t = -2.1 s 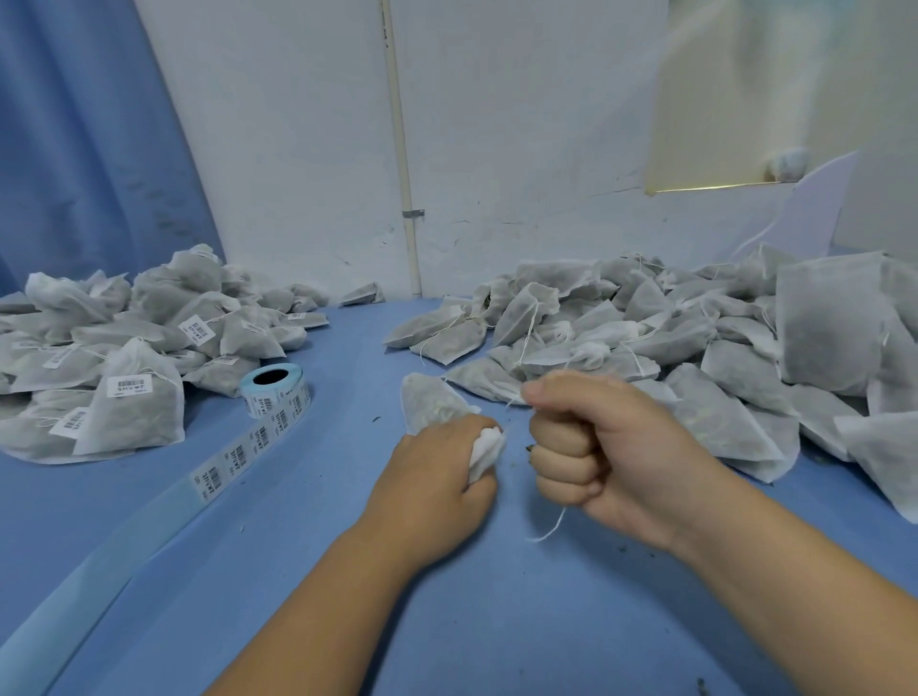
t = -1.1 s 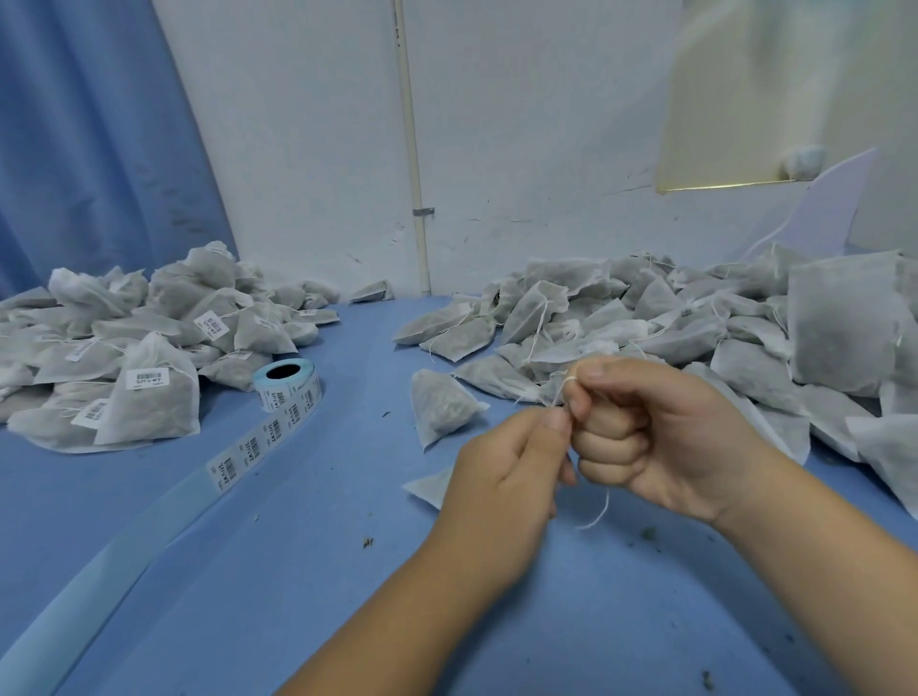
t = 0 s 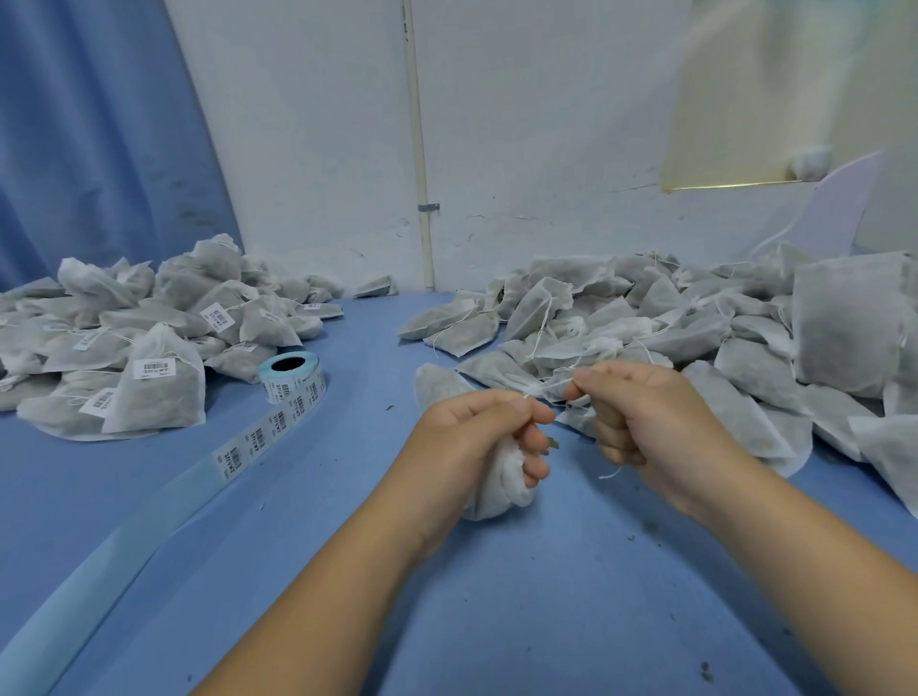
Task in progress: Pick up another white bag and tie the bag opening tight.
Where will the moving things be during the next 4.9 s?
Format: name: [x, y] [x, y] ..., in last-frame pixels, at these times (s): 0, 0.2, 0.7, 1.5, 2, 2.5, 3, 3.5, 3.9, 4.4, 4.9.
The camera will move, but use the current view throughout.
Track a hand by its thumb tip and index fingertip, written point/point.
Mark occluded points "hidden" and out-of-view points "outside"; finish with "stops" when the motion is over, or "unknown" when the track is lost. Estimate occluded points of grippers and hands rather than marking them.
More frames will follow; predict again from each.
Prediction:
white drawstring bag: [499, 485] [504, 502] [505, 465] [519, 519] [513, 521] [524, 533] [515, 539] [513, 545] [511, 542] [505, 540] [500, 537]
left hand: [530, 408]/[555, 427] [537, 430]/[550, 461] [518, 392]/[547, 385] [542, 427]/[559, 461] [519, 404]/[529, 424] [517, 421]/[522, 438] [519, 435]/[525, 467] [522, 448]/[527, 486] [526, 442]/[539, 473] [541, 436]/[530, 453] [537, 403]/[525, 437]
right hand: [575, 378]/[572, 399] [587, 369]/[584, 389] [547, 395]/[548, 415] [541, 405]/[540, 405] [518, 422]/[522, 438] [529, 414]/[513, 405] [519, 442]/[528, 442] [529, 460]/[526, 457] [539, 463]/[539, 462] [540, 459]/[546, 458] [520, 427]/[531, 412]

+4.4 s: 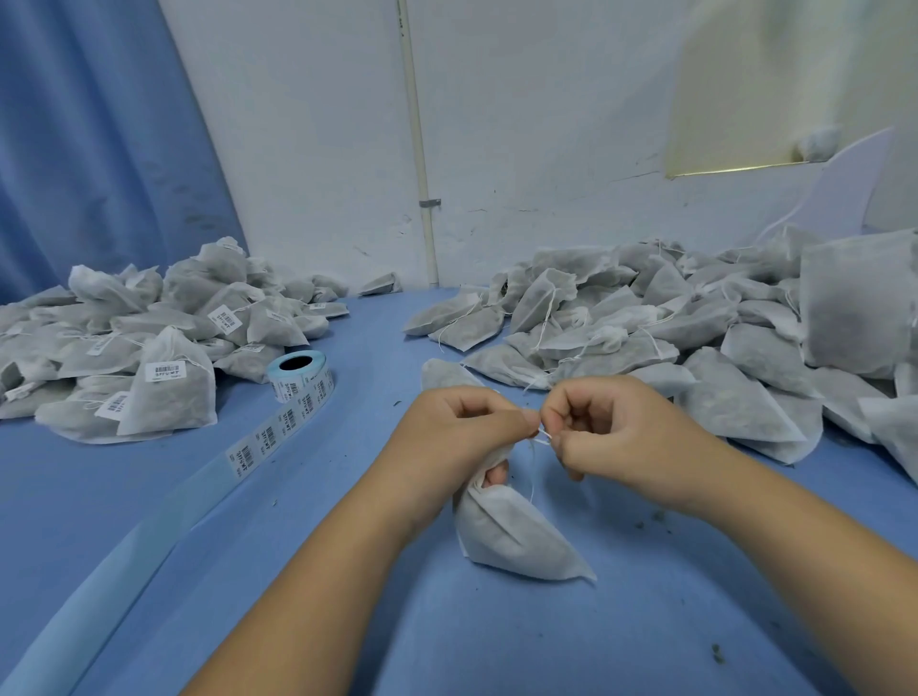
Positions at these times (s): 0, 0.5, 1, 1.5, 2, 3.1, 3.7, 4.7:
white drawstring bag: [514, 528] [508, 526] [505, 528] [506, 529] [490, 542] [494, 543] [487, 542] [503, 544]
left hand: [546, 425]/[536, 442] [542, 393]/[531, 426] [541, 392]/[523, 432] [532, 423]/[540, 440] [536, 410]/[534, 443] [526, 416]/[535, 423] [515, 409]/[518, 443] [518, 398]/[520, 440]
right hand: [546, 448]/[553, 447] [526, 417]/[536, 402] [540, 423]/[527, 404] [543, 428]/[528, 408] [535, 425]/[521, 418] [525, 424]/[529, 452] [531, 423]/[533, 447] [524, 422]/[519, 436]

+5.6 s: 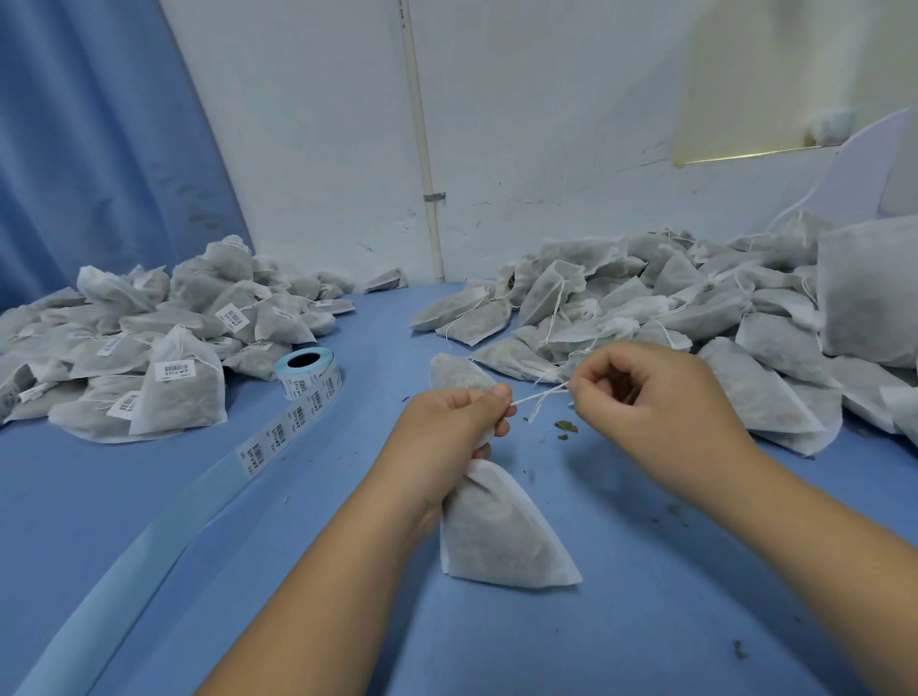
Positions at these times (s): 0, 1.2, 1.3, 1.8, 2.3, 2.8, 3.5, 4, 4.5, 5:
white drawstring bag: [499, 528] [522, 492] [525, 483] [524, 471] [537, 456] [553, 473] [547, 471] [535, 485] [543, 476] [539, 461]
left hand: [508, 384]/[513, 420] [510, 422]/[511, 442] [502, 413]/[505, 440] [518, 413]/[527, 426] [538, 414]/[543, 414] [547, 428]/[560, 441] [534, 380]/[517, 431] [513, 392]/[479, 437] [533, 382]/[529, 421] [535, 407]/[541, 414]
right hand: [573, 390]/[582, 408] [593, 373]/[592, 382] [565, 405]/[567, 411] [541, 450]/[544, 450] [557, 424]/[525, 422] [556, 379]/[565, 354] [562, 397]/[559, 402] [538, 427]/[533, 423] [557, 426]/[530, 399] [558, 379]/[551, 344]

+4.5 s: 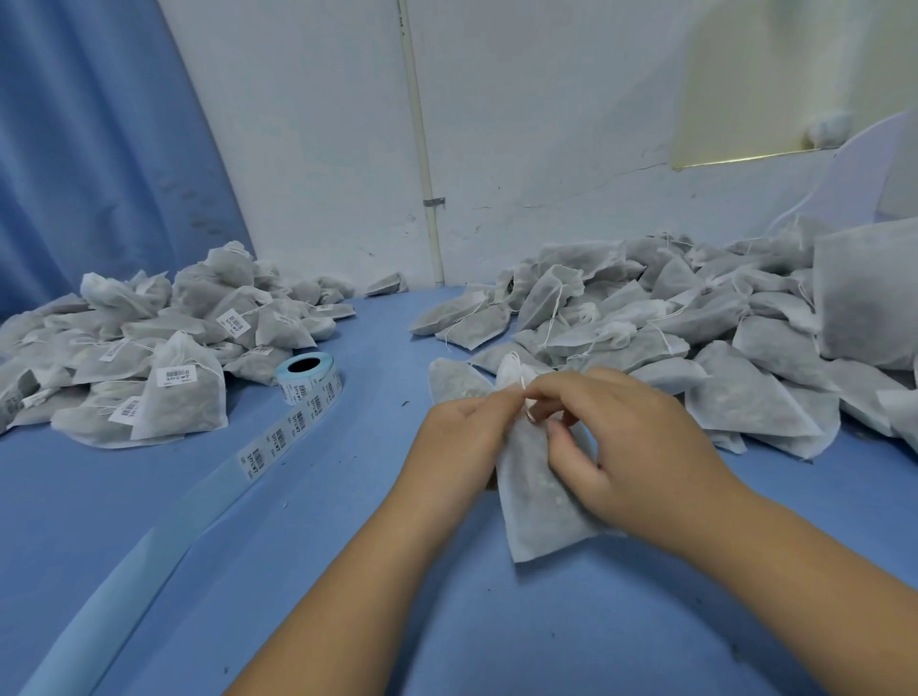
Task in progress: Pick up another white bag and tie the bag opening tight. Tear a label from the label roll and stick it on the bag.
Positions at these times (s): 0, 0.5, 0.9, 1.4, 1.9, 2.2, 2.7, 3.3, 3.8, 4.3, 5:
white drawstring bag: [539, 481] [535, 465] [449, 521] [194, 490] [221, 495] [220, 487] [212, 486] [208, 489] [206, 486] [221, 496] [218, 516]
left hand: [530, 387]/[526, 425] [530, 412]/[537, 419] [447, 454]/[459, 466] [176, 447]/[177, 463] [227, 464]/[213, 475] [228, 457]/[236, 468] [236, 460]/[223, 476] [232, 462]/[252, 470] [231, 456]/[237, 464] [232, 457]/[239, 470] [238, 467]/[239, 486]
right hand: [553, 431]/[526, 404] [554, 384]/[546, 349] [436, 383]/[440, 398] [284, 446]/[287, 456] [275, 458]/[272, 453] [269, 463]/[252, 456] [267, 461]/[267, 459] [272, 457]/[278, 463] [259, 456]/[266, 464] [266, 462]/[275, 468] [279, 459]/[277, 470]

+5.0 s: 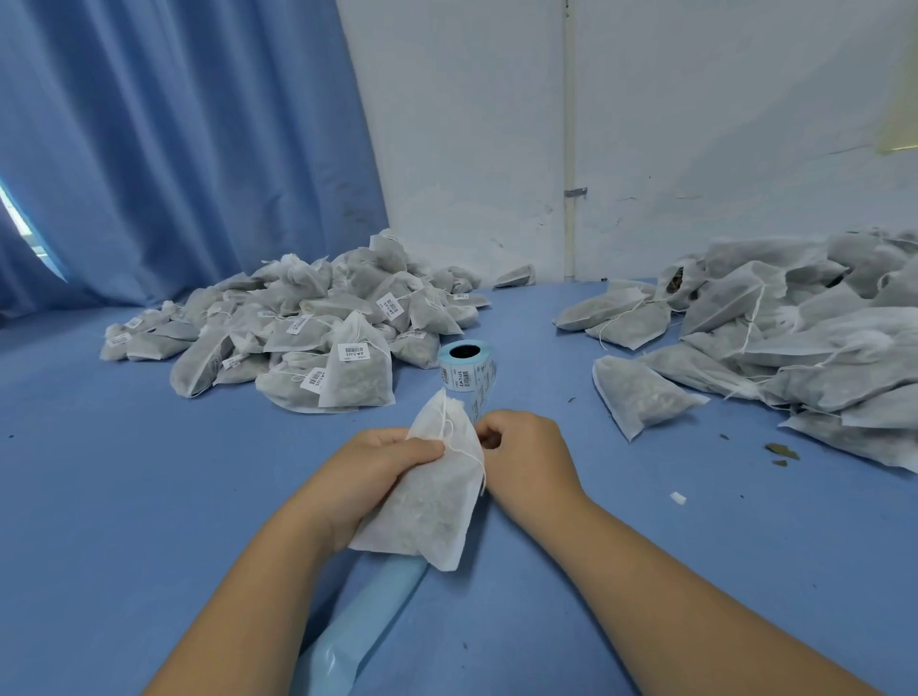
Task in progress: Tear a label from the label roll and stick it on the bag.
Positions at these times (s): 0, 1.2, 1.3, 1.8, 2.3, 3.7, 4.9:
white drawstring bag: [430, 491] [440, 457] [474, 456] [690, 458] [705, 485] [711, 491] [709, 503]
white barcode label: hidden [574, 423] [602, 422] [800, 365] [751, 397] [763, 389] [712, 404]
left hand: [443, 446]/[451, 464] [429, 409]/[425, 439] [470, 404]/[469, 435] [676, 424]/[682, 437] [696, 437]/[683, 439] [690, 431]/[675, 442] [701, 418]/[675, 448]
right hand: [469, 442]/[467, 452] [601, 430]/[594, 444] [633, 427]/[623, 440] [837, 382]/[823, 389] [774, 407]/[779, 418] [796, 398]/[786, 389] [725, 428]/[729, 434]

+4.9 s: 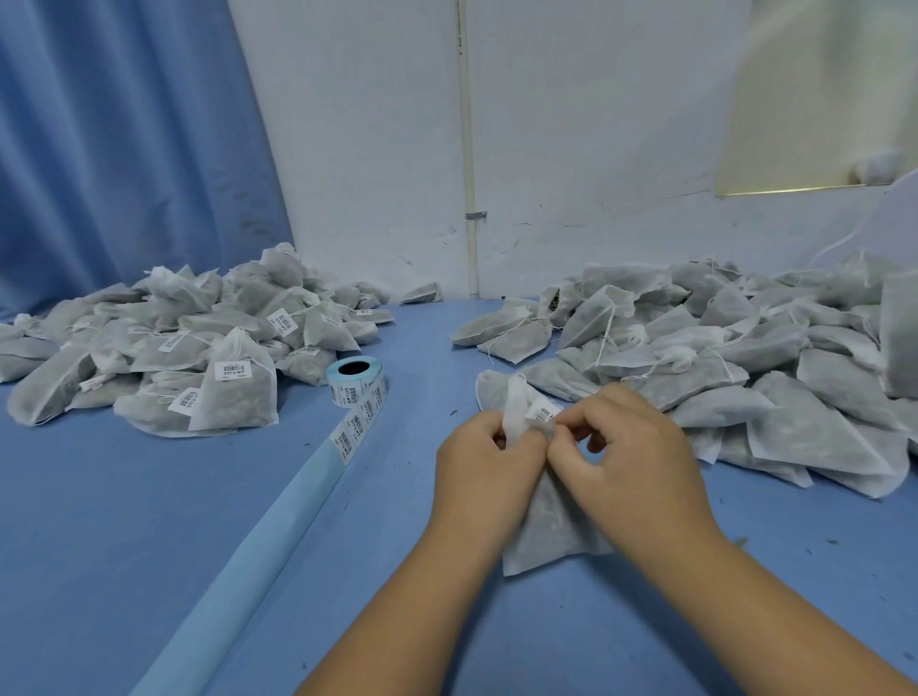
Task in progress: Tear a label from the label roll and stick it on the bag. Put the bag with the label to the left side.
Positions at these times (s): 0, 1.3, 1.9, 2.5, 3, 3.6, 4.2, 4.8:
white drawstring bag: [542, 502] [570, 507] [538, 490] [519, 490] [287, 388] [204, 245] hidden hidden
white barcode label: [544, 413] [561, 443] [547, 408] [500, 419] [263, 348] hidden hidden hidden
left hand: [539, 425]/[511, 454] [566, 434]/[573, 453] [531, 406]/[549, 435] [514, 494]/[523, 483] [293, 418]/[311, 425] [240, 301]/[248, 305] [448, 376]/[453, 374] [518, 431]/[540, 431]
right hand: [555, 434]/[556, 439] [546, 422]/[550, 432] [528, 416]/[522, 445] [506, 405]/[490, 427] [280, 409]/[277, 418] [341, 387]/[339, 398] [474, 429]/[468, 444] [589, 377]/[577, 363]

